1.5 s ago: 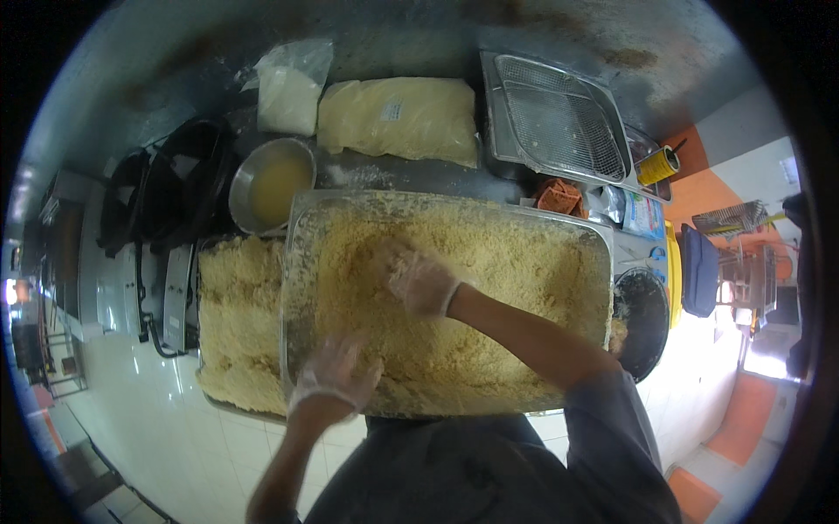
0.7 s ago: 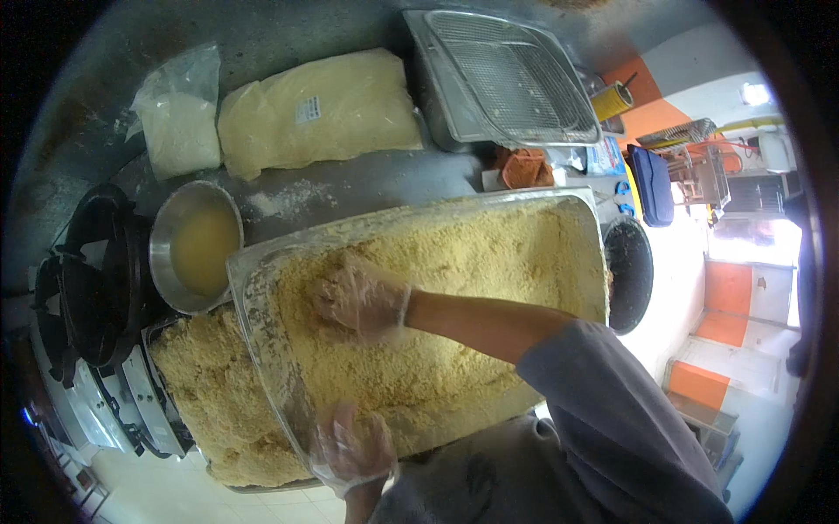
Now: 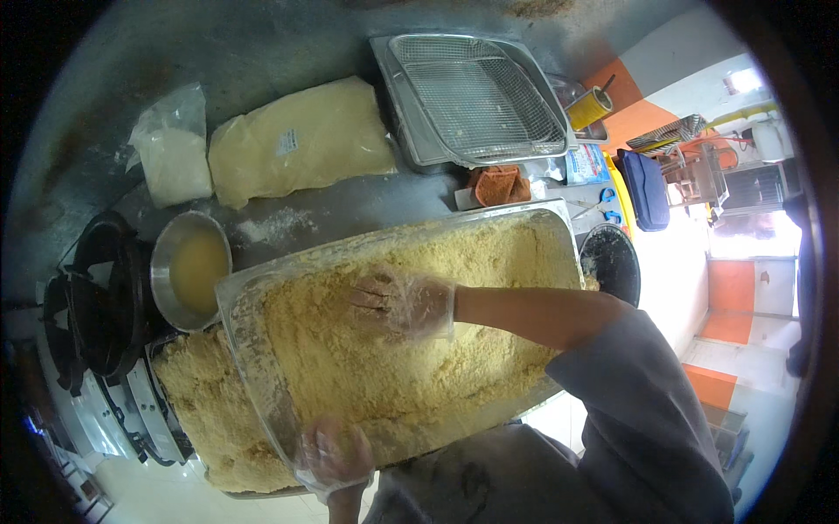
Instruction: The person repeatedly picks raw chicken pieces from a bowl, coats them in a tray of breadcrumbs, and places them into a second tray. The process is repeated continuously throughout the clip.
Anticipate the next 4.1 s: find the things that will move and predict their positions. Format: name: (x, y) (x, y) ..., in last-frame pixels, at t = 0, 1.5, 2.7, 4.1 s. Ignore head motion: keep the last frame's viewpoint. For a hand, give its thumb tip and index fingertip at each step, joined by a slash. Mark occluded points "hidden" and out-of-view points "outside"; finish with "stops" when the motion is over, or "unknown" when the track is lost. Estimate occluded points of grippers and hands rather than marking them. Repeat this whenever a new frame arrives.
left hand: (352, 431)/(333, 420) (346, 423)/(325, 415) (357, 427)/(335, 413) (374, 307)/(330, 289)
right hand: (381, 349)/(346, 315) (369, 315)/(349, 293) (311, 348)/(312, 295) (458, 313)/(461, 307)

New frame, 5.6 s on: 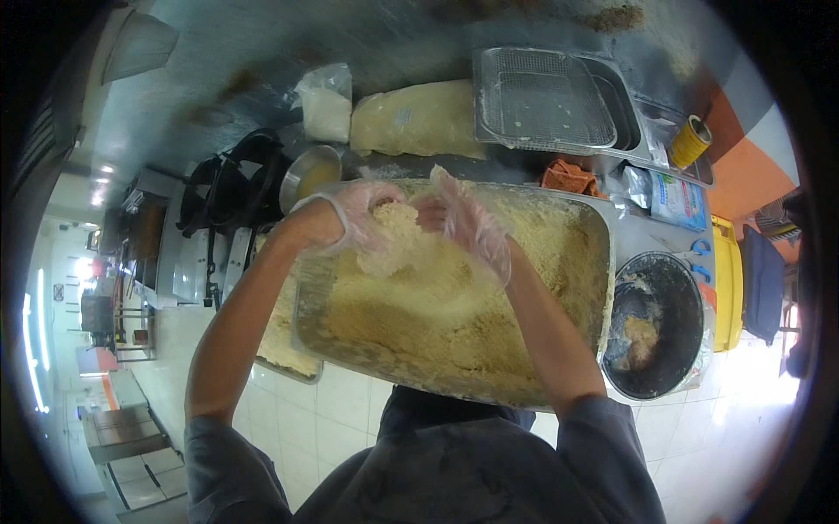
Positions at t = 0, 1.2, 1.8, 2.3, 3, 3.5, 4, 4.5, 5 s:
breadcrumb-coated chicken fillet: (397, 231) (471, 268) (297, 245) (253, 293) (268, 283) (284, 242) (303, 241) (291, 244) (275, 246)
left hand: (386, 249)/(400, 208) (378, 257)/(380, 240) (226, 322)/(232, 317) (243, 321)/(249, 320) (241, 311)/(250, 310) (261, 256)/(265, 242) (284, 264)/(281, 240) (269, 252)/(265, 230) (234, 342)/(234, 339)
right hand: (439, 179)/(418, 200) (504, 214)/(461, 236) (288, 216)/(291, 218) (245, 282)/(252, 276) (263, 265)/(265, 268) (284, 242)/(288, 239) (310, 239)/(318, 234) (298, 251)/(302, 239) (280, 268)/(267, 243)

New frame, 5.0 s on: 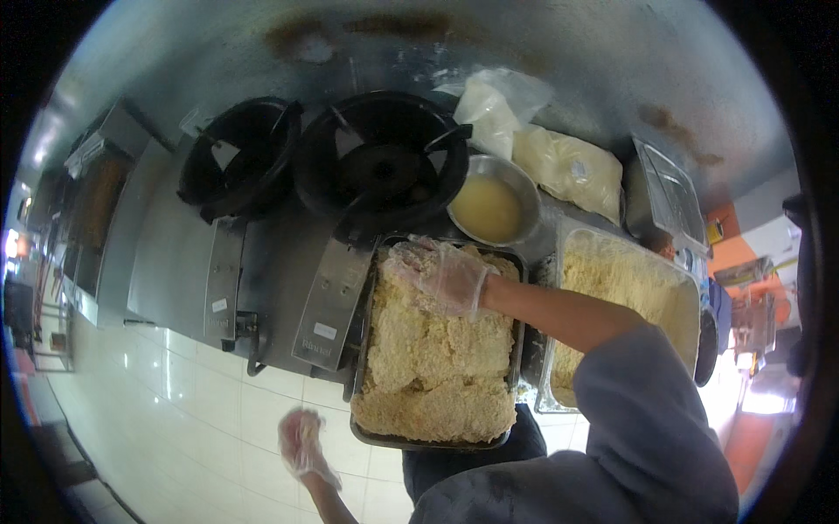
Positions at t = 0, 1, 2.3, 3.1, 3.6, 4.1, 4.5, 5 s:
raw marinated chicken piece: hidden (706, 362) (702, 344) (680, 339) (685, 347) (690, 355) (681, 367) (728, 345)
left hand: (308, 415)/(300, 408) (555, 355)/(561, 337) (552, 359)/(551, 354) (549, 356)/(542, 358) (557, 359)/(549, 361) (553, 360)/(545, 362) (566, 361)/(558, 362) (567, 358)/(565, 353)
right hand: (412, 302)/(393, 262) (684, 352)/(686, 336) (686, 347)/(683, 341) (661, 349)/(659, 340) (677, 323)/(673, 323) (678, 353)/(674, 352) (664, 371)/(661, 370) (719, 343)/(710, 331)

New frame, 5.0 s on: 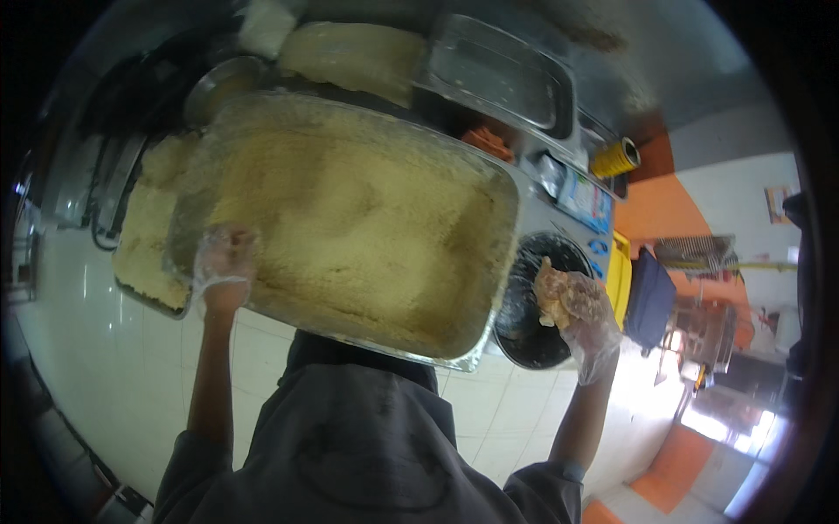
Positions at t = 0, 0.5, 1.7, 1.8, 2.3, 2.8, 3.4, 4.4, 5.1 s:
raw marinated chicken piece: (552, 295) (294, 204) (308, 166) (308, 166) hidden hidden hidden hidden hidden
left hand: (248, 239)/(242, 232) (260, 241)/(247, 228) (313, 237)/(307, 235) (307, 209)/(304, 211) (282, 154)/(272, 159) (331, 154)/(337, 147) (366, 226)/(378, 190) (341, 242)/(378, 212) (349, 280)/(384, 246)
right hand: (569, 301)/(559, 277) (363, 205)/(362, 198) (338, 237)/(334, 244) (345, 215)/(338, 219) (418, 191)/(424, 196) (365, 166)/(372, 166) (409, 203)/(420, 192) (420, 194)/(427, 194) (421, 198)/(422, 195)

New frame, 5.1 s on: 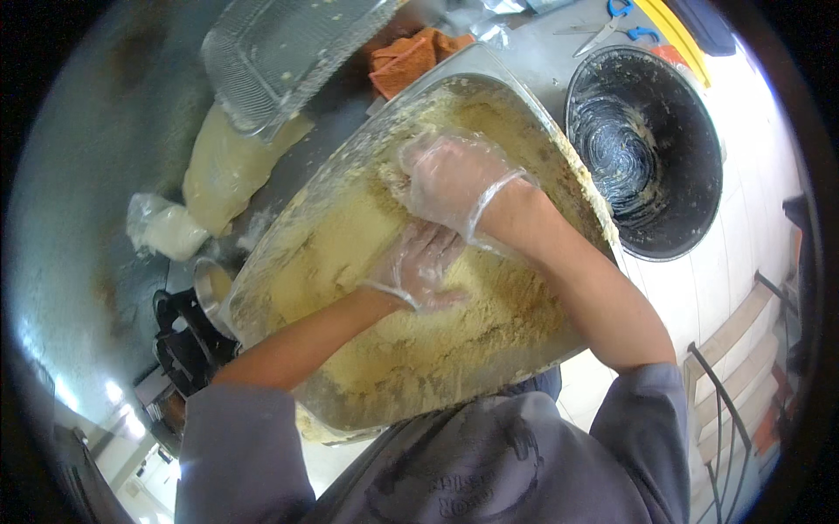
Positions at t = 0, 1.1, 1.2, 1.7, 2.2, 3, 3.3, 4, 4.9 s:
left hand: (462, 296)/(456, 231) (348, 323)/(340, 303) (356, 316)/(345, 296) (468, 255)/(465, 205) (436, 264)/(413, 208) (464, 287)/(445, 212) (485, 277)/(473, 205) (384, 249)/(362, 218) (355, 362)/(345, 348)
right hand: (424, 186)/(423, 177) (372, 230)/(380, 214) (378, 222)/(392, 214) (446, 175)/(456, 165) (440, 179)/(447, 158) (439, 176)/(450, 150) (440, 178)/(451, 145) (424, 173)/(433, 163) (405, 251)/(413, 228)

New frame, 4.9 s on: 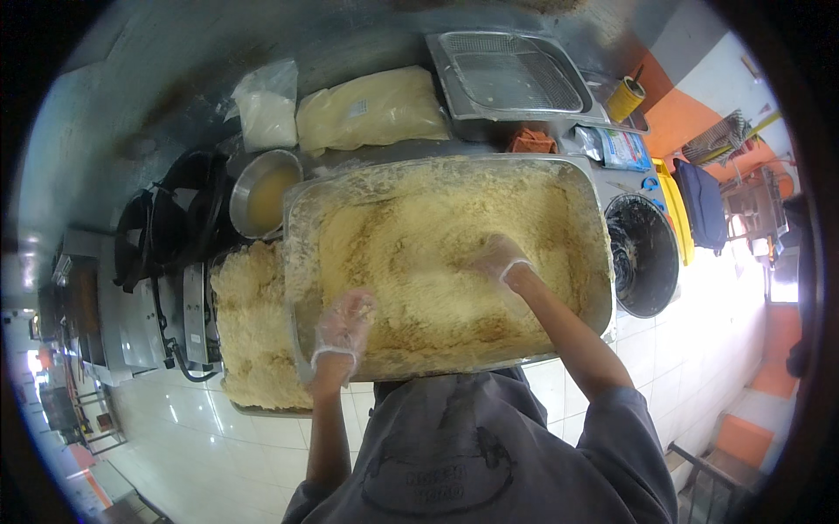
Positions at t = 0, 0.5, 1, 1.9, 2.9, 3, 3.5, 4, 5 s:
left hand: (366, 316)/(366, 299) (374, 315)/(375, 298) (392, 302)/(380, 288) (403, 279)/(408, 244) (389, 224)/(389, 219) (384, 227)/(379, 222) (414, 219)/(397, 231) (429, 208)/(418, 215) (477, 272)/(462, 224)
right hand: (452, 257)/(455, 251) (512, 232)/(518, 216) (456, 274)/(470, 266) (456, 238)/(451, 222) (493, 210)/(490, 204) (498, 209)/(498, 206) (455, 219)/(478, 217) (433, 228)/(442, 224) (506, 211)/(508, 210)

